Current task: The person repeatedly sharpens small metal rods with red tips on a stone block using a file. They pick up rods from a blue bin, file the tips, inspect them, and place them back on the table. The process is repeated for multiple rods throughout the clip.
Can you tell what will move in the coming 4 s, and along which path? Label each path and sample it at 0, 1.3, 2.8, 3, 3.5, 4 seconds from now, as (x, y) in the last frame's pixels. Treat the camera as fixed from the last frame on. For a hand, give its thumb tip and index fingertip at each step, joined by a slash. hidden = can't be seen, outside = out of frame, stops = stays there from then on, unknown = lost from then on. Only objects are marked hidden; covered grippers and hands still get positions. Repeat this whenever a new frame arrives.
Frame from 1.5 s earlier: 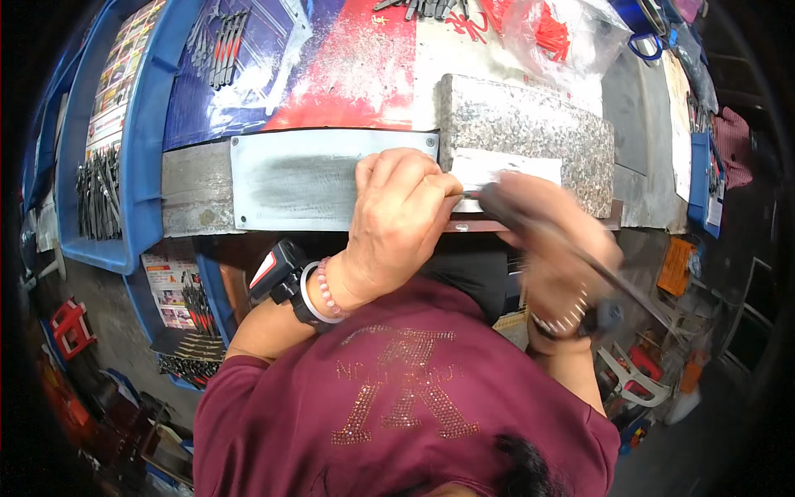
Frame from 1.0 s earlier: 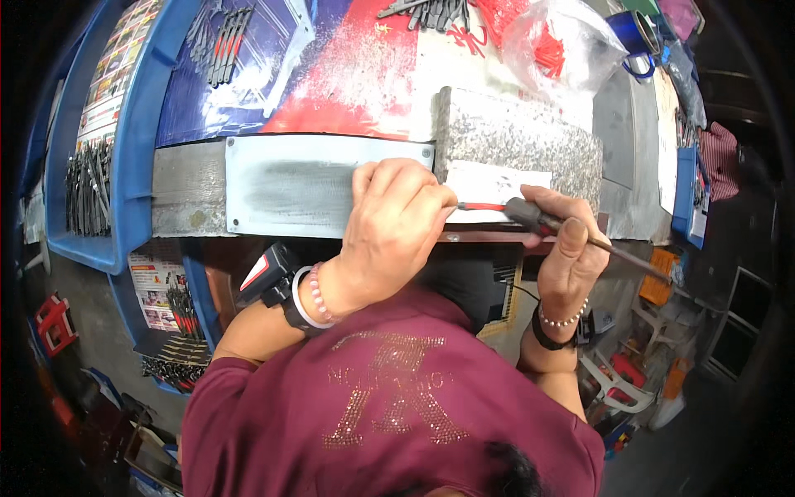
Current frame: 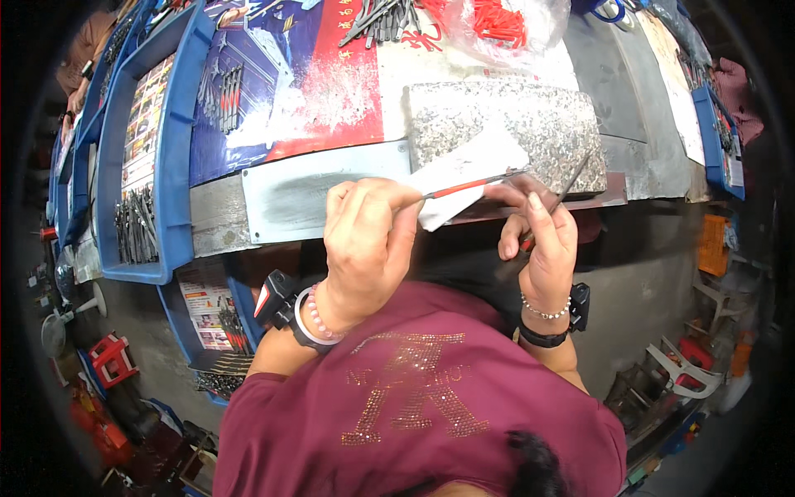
file tool with black and red handle: (547, 216) (531, 238) (536, 229) (530, 247) (528, 249) (490, 253)
dark metal rod with red grip: (465, 186) (476, 222) (486, 243) (473, 244) (462, 240) (458, 235)
folded white cloth: (470, 174) (485, 165) stops
left hand: (410, 204)/(415, 195) (426, 237)/(424, 230) (479, 252)/(488, 212) (473, 261)/(488, 212) (468, 251)/(475, 214) (451, 251)/(465, 213)
right hand: (537, 197)/(514, 174) (508, 220)/(495, 201) (509, 212)/(499, 234) (486, 223)/(493, 241) (495, 236)/(483, 236) (460, 233)/(467, 234)

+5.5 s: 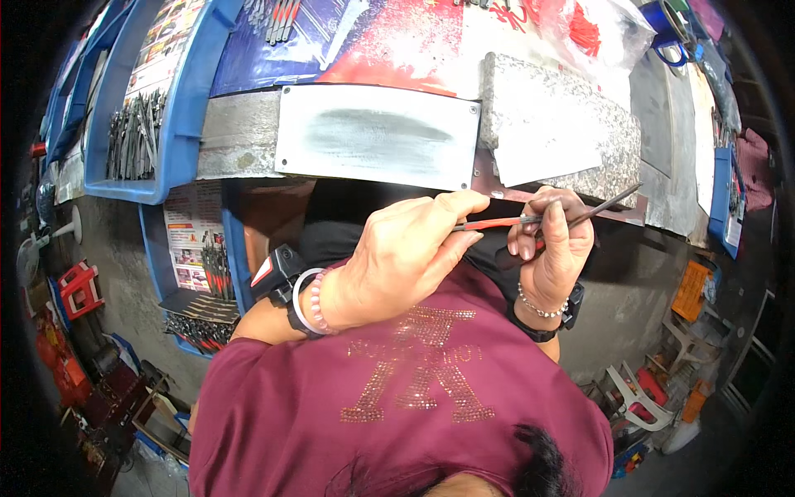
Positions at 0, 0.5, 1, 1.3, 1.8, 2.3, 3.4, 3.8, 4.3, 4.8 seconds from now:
file tool with black and red handle: (569, 225) (560, 220) (546, 211) (562, 214) (538, 231) (600, 210) (610, 239) (641, 67) (572, 39) (596, 176)
dark metal rod with red grip: (497, 222) (482, 214) (483, 210) (333, 33) (292, 3) (295, 9) stops
dark metal rod: hidden hidden hidden hidden hidden hidden hidden (431, 58) (406, 175) (480, 197)
left hand: (466, 237)/(479, 200) (444, 219)/(460, 209) (453, 216)/(466, 204) (319, 41)/(326, 35) (279, 13)/(263, 14) (512, 176)/(540, 161) outside (394, 70)/(385, 57) (375, 154)/(383, 144) (472, 147)/(486, 143)
right hand: (554, 205)/(537, 206) (533, 201)/(528, 196) (517, 198)/(494, 185) (534, 197)/(519, 184) (508, 226)/(496, 224) (586, 193)/(578, 175) (582, 213)/(574, 201) (625, 78)/(623, 70) (576, 57)/(578, 48) (555, 194)/(539, 172)

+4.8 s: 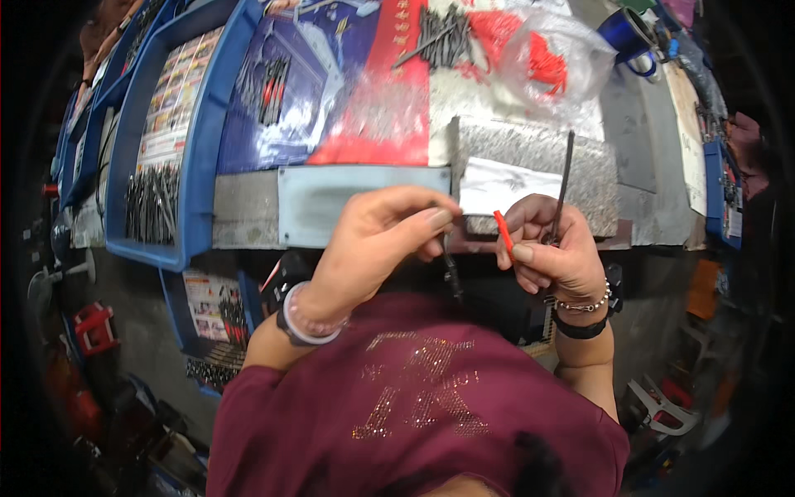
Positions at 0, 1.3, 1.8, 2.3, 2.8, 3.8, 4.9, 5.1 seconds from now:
file tool with black and red handle: (556, 224) (492, 309) (509, 315) (606, 241) (573, 232) (600, 232) (620, 273) (557, 215)
dark metal rod: (448, 258) (450, 268) (469, 268) (505, 203) (496, 212) (501, 212) (504, 212) (491, 211)
red plastic grip piece: (504, 235) (452, 263) (470, 264) (508, 202) (495, 210) stops
left hand: (437, 217)/(452, 209) (440, 235)/(455, 234) (463, 247)/(474, 246) (486, 203)/(488, 195) (468, 211)/(471, 202) (461, 218)/(468, 204) stops
right hand: (516, 247)/(503, 227) (470, 285)/(459, 262) (481, 294)/(477, 268) (623, 225)/(578, 201) (539, 212)/(531, 210) (606, 227)/(564, 203) (590, 227)/(547, 201) (528, 199)/(514, 198)

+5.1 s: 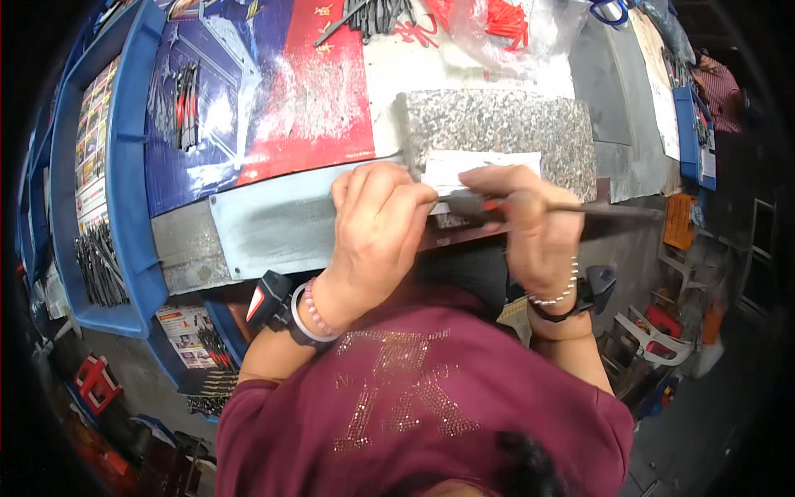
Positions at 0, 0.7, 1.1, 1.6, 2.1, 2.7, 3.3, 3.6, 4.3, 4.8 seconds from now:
file tool with black and red handle: (540, 207) (570, 248) (536, 244) (535, 249) (500, 240) (535, 234) (525, 240) (530, 232) (499, 238) (505, 254)
dark metal rod: (457, 199) (467, 199) (486, 239) (487, 250) (464, 252) (482, 245) (482, 243) (473, 252) (465, 237) (468, 248)
red plastic grip piece: (469, 198) (465, 199) (482, 240) (480, 253) (457, 255) (473, 249) (473, 248) (471, 253) hidden hidden
left hand: (420, 204)/(427, 194) (415, 207)/(425, 199) (428, 253)/(438, 250) (452, 261)/(457, 247) (440, 260)/(447, 251) (447, 264)/(455, 249) (446, 262)/(463, 245) (446, 270)/(463, 249) (450, 260)/(456, 220) (455, 269)/(458, 241)
right hand: (505, 195)/(485, 187) (578, 231)/(553, 229) (519, 236)/(497, 218) (509, 239)/(489, 231) (474, 246)/(468, 235) (497, 234)/(483, 229) (496, 232)/(480, 228) (517, 221)/(482, 226) (463, 247)/(458, 242) (478, 255)/(474, 251)

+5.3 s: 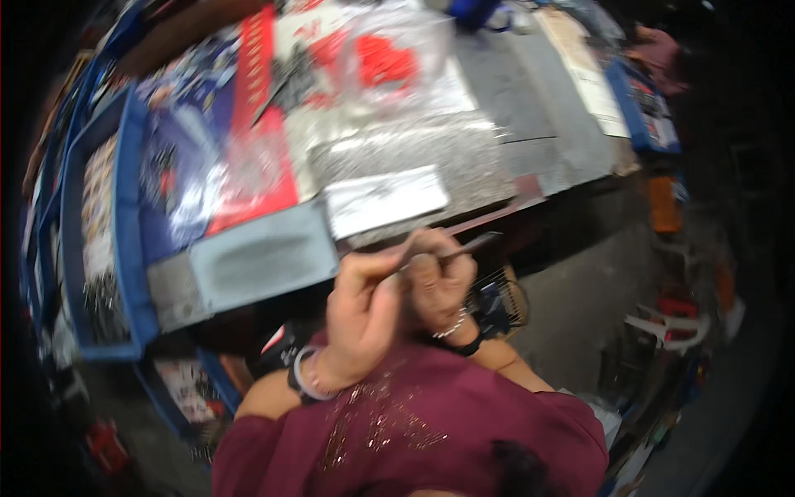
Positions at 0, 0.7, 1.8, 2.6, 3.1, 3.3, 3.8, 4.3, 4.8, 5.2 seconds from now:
file tool with black and red handle: (450, 257) (453, 267) (411, 282) (429, 287) (435, 253) (440, 246) (422, 266) (423, 275) (360, 240) (399, 258)
dark metal rod: (404, 258) (401, 269) (384, 273) (392, 275) (393, 282) (386, 286) (385, 279) (376, 298) (274, 256) (168, 162)
left hand: (389, 281)/(389, 261) (394, 284)/(398, 244) (377, 294)/(376, 264) (380, 294)/(381, 276) (389, 299)/(380, 263) (378, 308)/(367, 270) (368, 308)/(366, 285) (366, 316)/(366, 270) (278, 274)/(276, 238) (173, 168)/(170, 162)
right hand: (405, 249)/(406, 258) (400, 268)/(410, 264) (382, 274)/(384, 270) (386, 276)/(394, 279) (418, 243)/(398, 264) (427, 233)/(403, 256) (391, 259)/(391, 265) (374, 285)/(386, 280) (345, 247)/(331, 267) (374, 277)/(376, 283)

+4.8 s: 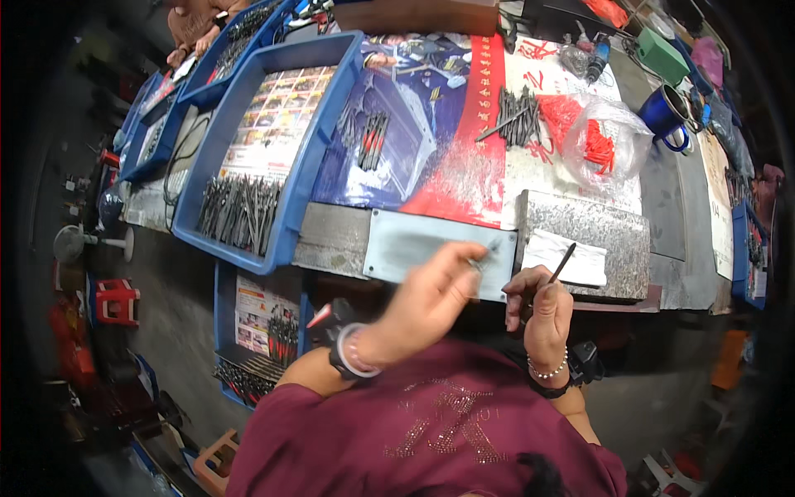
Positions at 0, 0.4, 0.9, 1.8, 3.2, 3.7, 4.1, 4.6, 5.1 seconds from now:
file tool with black and red handle: (550, 282) (549, 309) (531, 325) (593, 147) (586, 306) (579, 307) (570, 327) (562, 348) (545, 359)
dark metal rod: (477, 261) (384, 126) (381, 141) stops
dark metal rod: (501, 125) (501, 125) (501, 125) (480, 255) (516, 327) (522, 339) (524, 333) (523, 335) (514, 330)
red plastic grip piece: hidden hidden hidden hidden (536, 310) (557, 301) (532, 308) (524, 315) (515, 323)
left hand: (470, 276)/(478, 247) (381, 133)/(379, 125) (448, 134)/(443, 120) (450, 241)/(451, 229) (525, 290)/(528, 291) (520, 295)/(527, 298) (516, 283)/(529, 282) (517, 288)/(529, 286) (515, 294)/(525, 293)
right hand: (544, 283)/(509, 292) (525, 315)/(520, 321) (516, 334)/(517, 335) (589, 163)/(592, 162) (547, 315)/(544, 304) (546, 309)/(546, 303) (533, 328)/(531, 305) (530, 334)/(529, 311) (516, 345)/(520, 319)

